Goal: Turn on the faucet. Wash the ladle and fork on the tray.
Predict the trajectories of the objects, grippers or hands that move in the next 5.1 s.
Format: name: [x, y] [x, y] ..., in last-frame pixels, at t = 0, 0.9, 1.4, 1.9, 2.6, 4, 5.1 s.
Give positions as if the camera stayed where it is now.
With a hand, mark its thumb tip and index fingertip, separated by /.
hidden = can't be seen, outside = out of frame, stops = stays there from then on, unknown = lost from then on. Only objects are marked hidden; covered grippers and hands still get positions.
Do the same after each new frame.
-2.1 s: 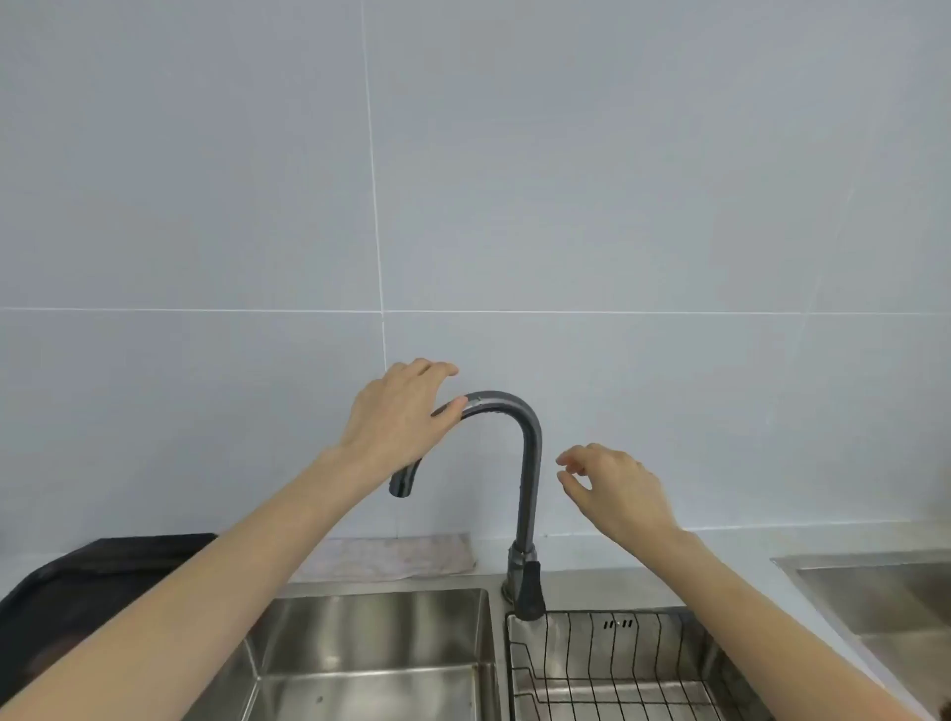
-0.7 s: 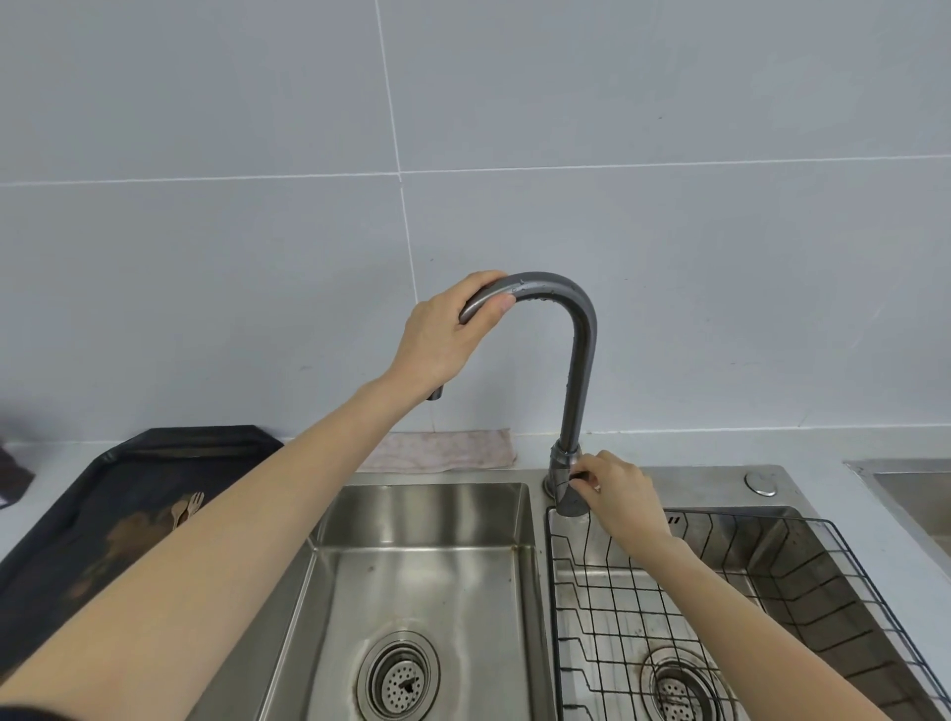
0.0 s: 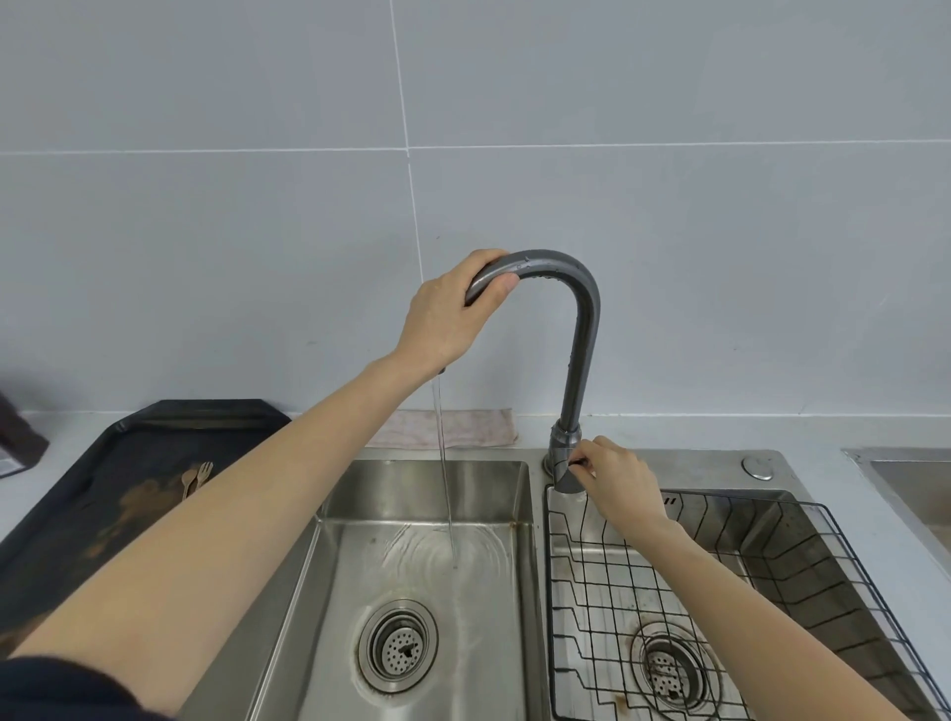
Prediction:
twisted metal bar spoon with fork end: hidden [155, 579] [155, 579] [155, 579] [169, 570] [394, 563] [407, 511]
left hand: [509, 267]/[510, 252] [378, 436]/[353, 359] [227, 503]/[220, 434] [154, 542]/[157, 511] [166, 582]/[164, 586] [377, 596]/[374, 604] [389, 550]/[401, 558]
right hand: [575, 457]/[574, 457] [481, 518]/[494, 459] [333, 541]/[355, 493] [205, 552]/[221, 540] [179, 567]/[171, 573] [425, 505]/[426, 485] [427, 441]/[422, 432]

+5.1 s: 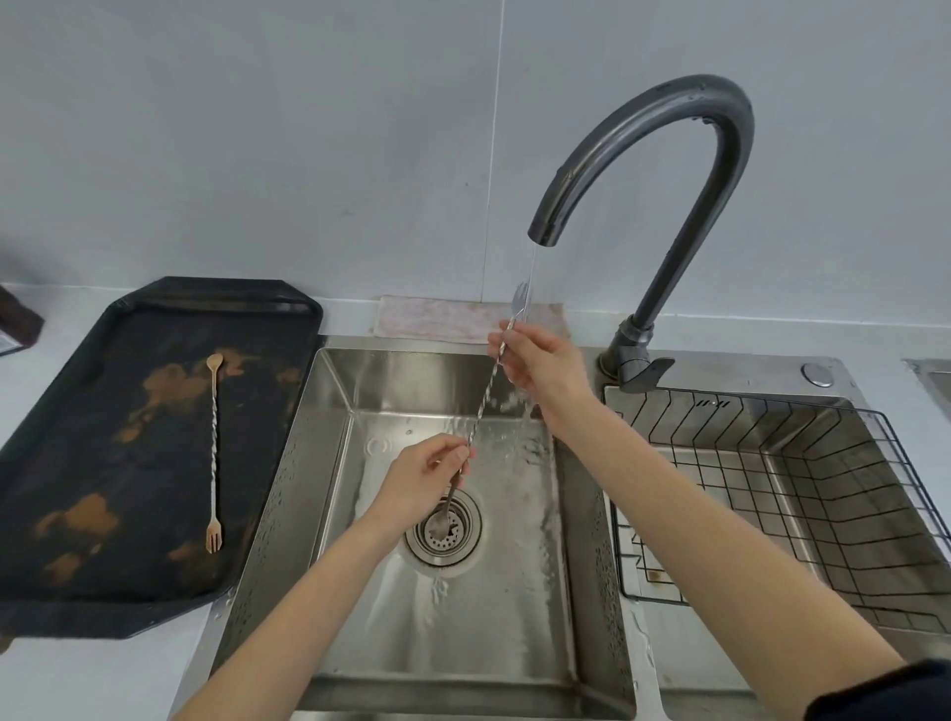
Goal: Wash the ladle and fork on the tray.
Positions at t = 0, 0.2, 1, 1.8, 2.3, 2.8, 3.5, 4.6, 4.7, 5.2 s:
twisted metal bar spoon with fork end: [481, 407] [489, 404] [495, 398] [514, 401] [520, 387] [518, 386] [522, 373] [437, 334] [443, 334] [447, 382]
left hand: [463, 446]/[476, 455] [466, 451]/[482, 458] [472, 414]/[500, 407] [532, 326]/[534, 336] [523, 295]/[536, 289] [523, 272]/[538, 280] [544, 283]/[564, 289] [355, 372]/[366, 372] [362, 386]/[374, 386] [380, 433]/[390, 431]
right hand: [504, 333]/[495, 323] [529, 295]/[523, 285] [531, 356]/[519, 351] [508, 485]/[505, 496] [511, 441]/[503, 440] [511, 434]/[501, 434] [514, 403]/[508, 402] [507, 290]/[508, 282] [510, 279]/[508, 271] [526, 313]/[516, 323]

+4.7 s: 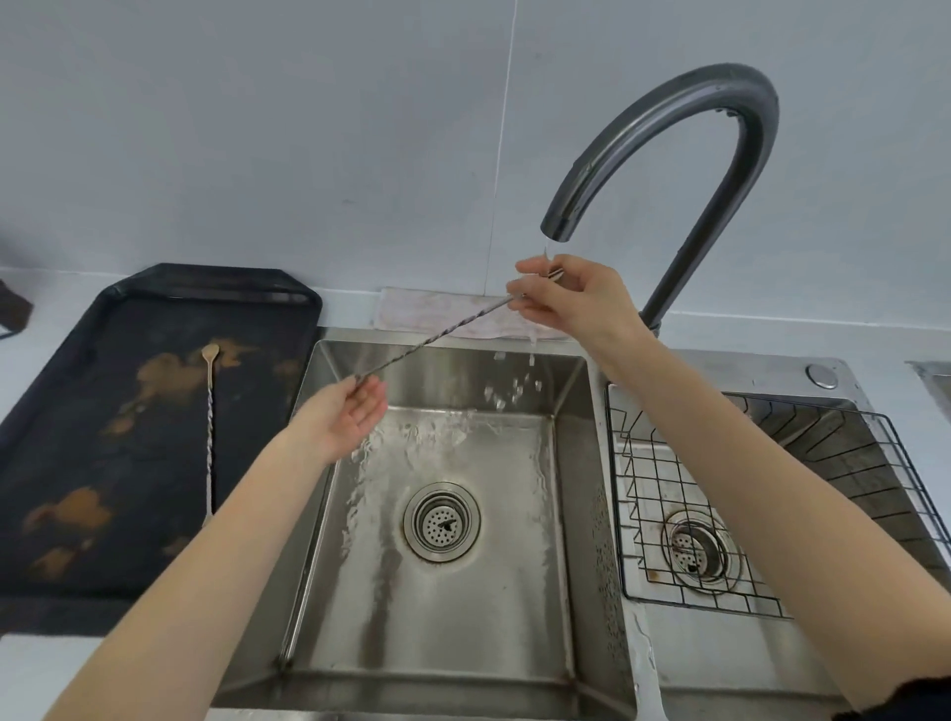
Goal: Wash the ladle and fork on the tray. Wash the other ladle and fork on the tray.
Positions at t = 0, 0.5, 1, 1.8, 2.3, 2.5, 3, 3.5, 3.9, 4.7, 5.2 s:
twisted metal bar spoon with fork end: [447, 330] [449, 378] [445, 430] [448, 482] [448, 493] [465, 522] stops
twisted metal bar spoon with fork end: [210, 440] [210, 440] [210, 440] [210, 440] [210, 440] [210, 440] [210, 440] [210, 440] [211, 446] [220, 404] [366, 444]
left hand: [363, 381]/[375, 381] [380, 429]/[391, 428] [359, 427]/[361, 429] [378, 490]/[380, 484] [371, 494]/[378, 491] [379, 484]/[376, 487] [311, 456]/[322, 447] [164, 461]/[170, 453] [209, 425]/[198, 437] [217, 398]/[226, 400] [364, 377]/[383, 373]
right hand: [519, 275]/[517, 267] [534, 310]/[522, 319] [537, 438]/[534, 436] [527, 504]/[525, 504] [534, 510]/[527, 502] [517, 511]/[517, 488] [418, 500]/[429, 463] [240, 491]/[256, 487] [197, 482]/[235, 464] [221, 473]/[228, 466] [389, 522]/[379, 518]

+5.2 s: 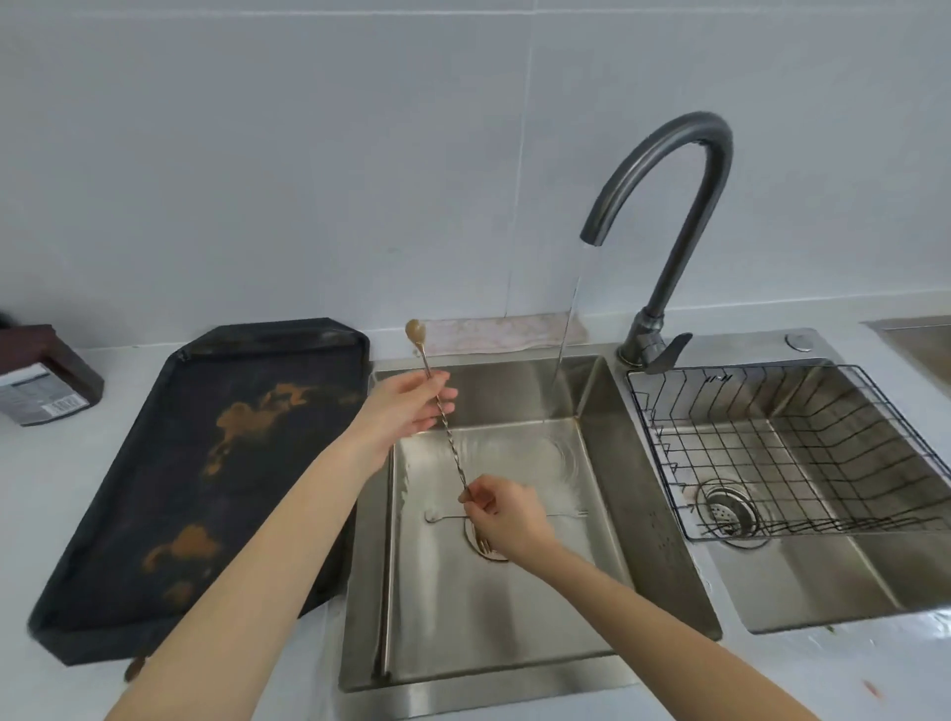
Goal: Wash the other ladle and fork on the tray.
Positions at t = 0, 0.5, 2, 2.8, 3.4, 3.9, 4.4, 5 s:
twisted metal bar spoon with fork end: [449, 437] [576, 422] [562, 405] [553, 379] [494, 370] [521, 382] [554, 378] [564, 384]
left hand: [452, 373]/[460, 372] [578, 330]/[583, 322] [554, 337]/[562, 341] [492, 310]/[507, 314] [410, 403]/[423, 396] [501, 431]/[495, 440] [561, 369]/[563, 383] [565, 349]/[574, 360]
right hand: [477, 503]/[466, 503] [582, 486]/[570, 489] [576, 457]/[571, 458] [603, 428]/[599, 435] [561, 334]/[555, 329] [551, 310]/[535, 311] [557, 306]/[554, 300] [554, 304]/[557, 305]

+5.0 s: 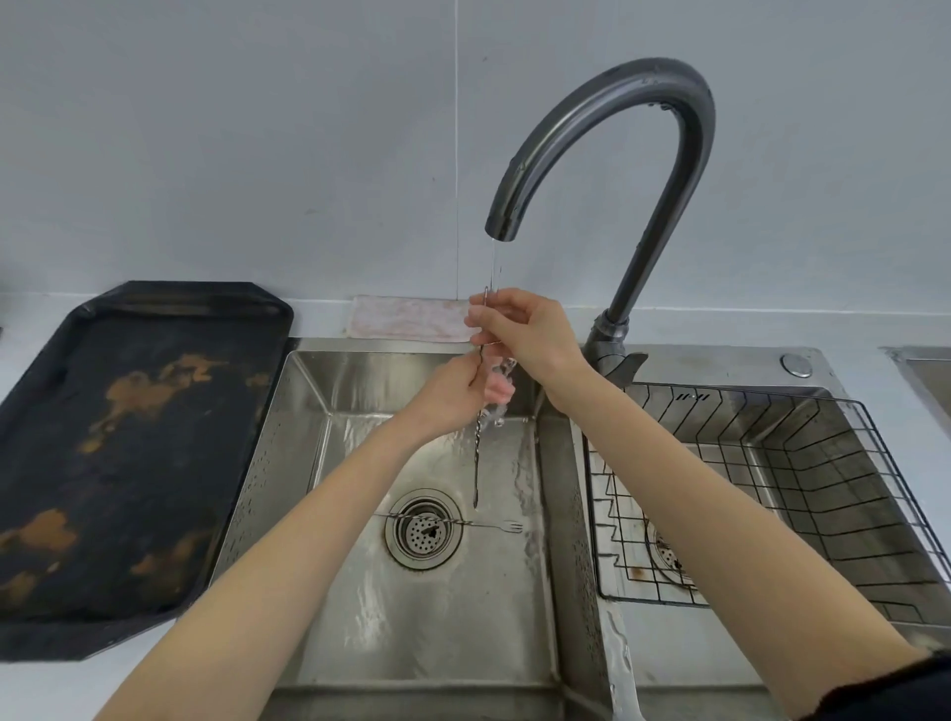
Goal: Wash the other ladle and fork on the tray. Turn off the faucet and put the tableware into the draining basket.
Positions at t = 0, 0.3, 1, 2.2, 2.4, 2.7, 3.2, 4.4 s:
twisted metal bar spoon with fork end: [481, 401] [478, 381] [486, 389] [465, 435] [467, 438] [464, 447] [458, 450] [446, 451]
left hand: [489, 360]/[505, 371] [491, 344]/[510, 354] [500, 349]/[511, 350] [445, 387]/[456, 389] [446, 390]/[458, 391] [444, 403]/[456, 403] [437, 409]/[450, 408] [418, 418]/[438, 418]
right hand: [471, 307]/[474, 308] [482, 273]/[487, 285] [522, 284]/[499, 292] [633, 349]/[627, 350] [632, 348]/[626, 349] [632, 341]/[625, 343] [632, 329]/[624, 332] [471, 468]/[471, 460]

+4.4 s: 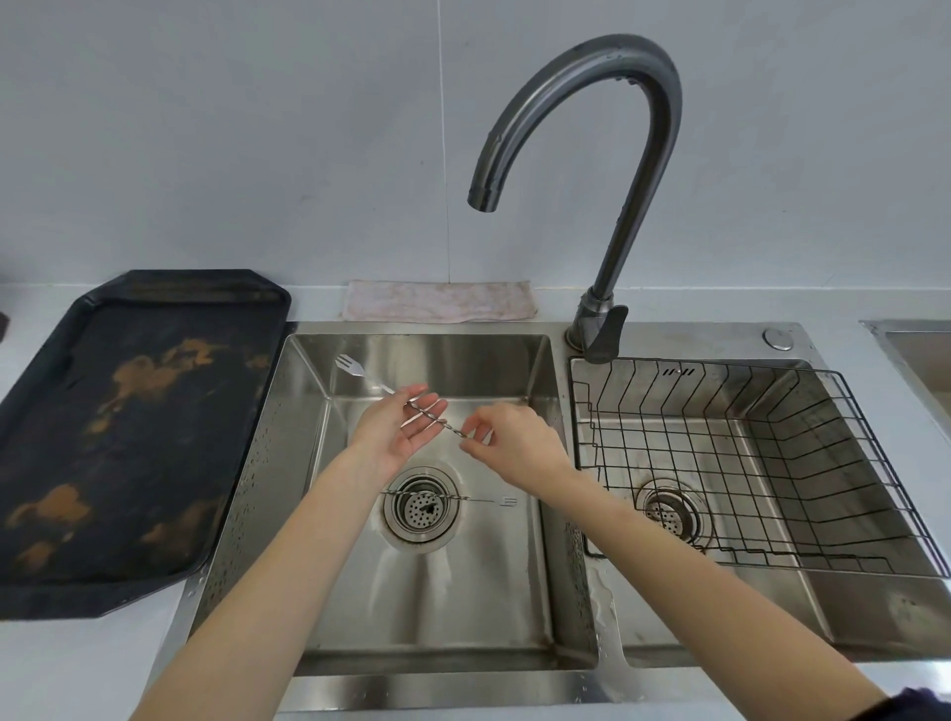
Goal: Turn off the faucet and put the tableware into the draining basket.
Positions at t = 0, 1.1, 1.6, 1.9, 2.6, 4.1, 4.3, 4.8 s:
twisted metal bar spoon with fork end: [438, 421] [445, 430] [510, 442] [612, 449] [703, 446] [689, 461] stops
left hand: [412, 391]/[430, 390] [439, 426]/[445, 410] [509, 433]/[514, 428] [599, 439]/[605, 433] [683, 446]/[688, 434] [514, 439]/[520, 419] [463, 450]/[471, 429] [411, 473]/[418, 461]
right hand: [463, 435]/[462, 429] [495, 436]/[486, 433] [571, 446]/[557, 444] [660, 448]/[649, 447] [739, 443]/[728, 446] [572, 428]/[560, 412] [513, 437]/[503, 420] [466, 472]/[458, 466]

